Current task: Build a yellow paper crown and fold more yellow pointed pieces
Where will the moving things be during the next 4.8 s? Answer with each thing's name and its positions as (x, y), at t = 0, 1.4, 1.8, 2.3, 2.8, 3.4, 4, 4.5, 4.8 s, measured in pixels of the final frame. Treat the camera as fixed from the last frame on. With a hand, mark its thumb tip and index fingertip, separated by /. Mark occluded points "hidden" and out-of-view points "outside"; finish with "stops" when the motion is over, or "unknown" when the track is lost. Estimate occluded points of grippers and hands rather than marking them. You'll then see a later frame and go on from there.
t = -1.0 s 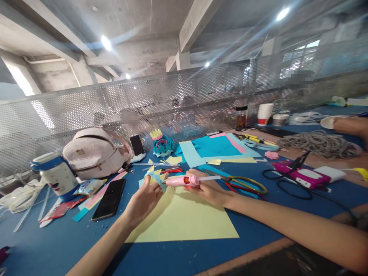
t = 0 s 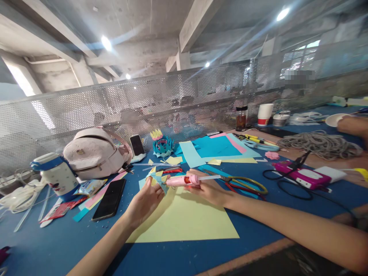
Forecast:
pink hot glue gun: (185, 181) (187, 174) (186, 182) (186, 184) (186, 185) (186, 183) (189, 170) (191, 166) (191, 165)
right hand: (183, 185)/(190, 187) (185, 178)/(194, 181) (184, 186)/(192, 187) (184, 190)/(192, 191) (185, 191)/(191, 192) (185, 189)/(192, 190) (188, 175)/(196, 181) (189, 171)/(190, 176) (189, 170)/(191, 176)

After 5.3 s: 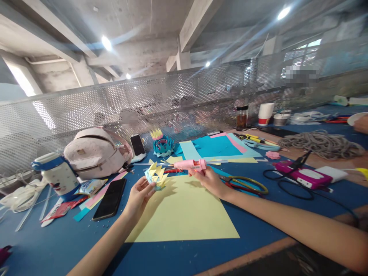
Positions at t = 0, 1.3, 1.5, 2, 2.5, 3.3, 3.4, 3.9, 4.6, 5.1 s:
pink hot glue gun: (191, 165) (191, 165) (191, 165) (191, 165) (191, 165) (192, 165) (192, 165) (191, 165) (187, 181) (187, 177)
right hand: (190, 170)/(192, 176) (189, 170)/(191, 176) (189, 169)/(191, 176) (189, 170)/(191, 176) (189, 169)/(191, 176) (189, 169)/(191, 176) (189, 169)/(191, 176) (189, 169)/(191, 177) (185, 187)/(196, 187) (185, 182)/(191, 183)

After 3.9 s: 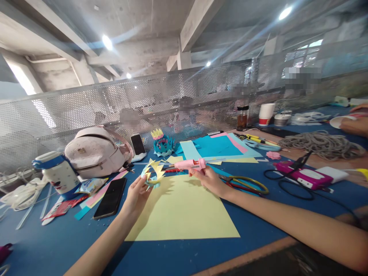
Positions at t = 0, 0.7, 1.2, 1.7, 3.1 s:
pink hot glue gun: (192, 164) (188, 181) (188, 176) stops
yellow paper crown with light blue band: (154, 172) (160, 177) stops
left hand: (145, 173)/(148, 172) (150, 173)/(155, 178) (150, 174)/(159, 177) stops
right hand: (190, 168)/(191, 176) (185, 186)/(196, 186) (185, 182)/(191, 182) (185, 182)/(189, 182) (184, 180)/(188, 180)

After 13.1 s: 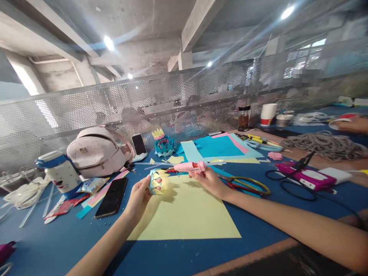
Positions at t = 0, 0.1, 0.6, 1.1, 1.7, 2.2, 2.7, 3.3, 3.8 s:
yellow paper crown with light blue band: (158, 182) (158, 182) (158, 181) (156, 175) (157, 179) (159, 180) (163, 190) (164, 185) hidden
left hand: (153, 175)/(159, 180) (153, 175)/(159, 179) (152, 176)/(158, 178) (158, 180)/(157, 169) (154, 176)/(158, 172) (153, 175)/(158, 175) (153, 179)/(156, 177) (150, 178)/(153, 177) unknown

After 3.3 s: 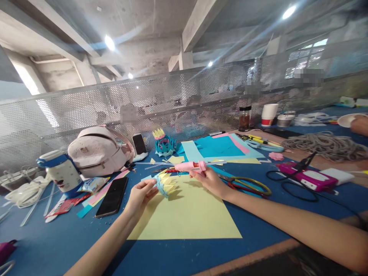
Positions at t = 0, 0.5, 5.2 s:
pink hot glue gun: (192, 166) (192, 166) (237, 160)
right hand: (190, 172)/(191, 177) (190, 172)/(191, 177) (290, 142)/(286, 149)

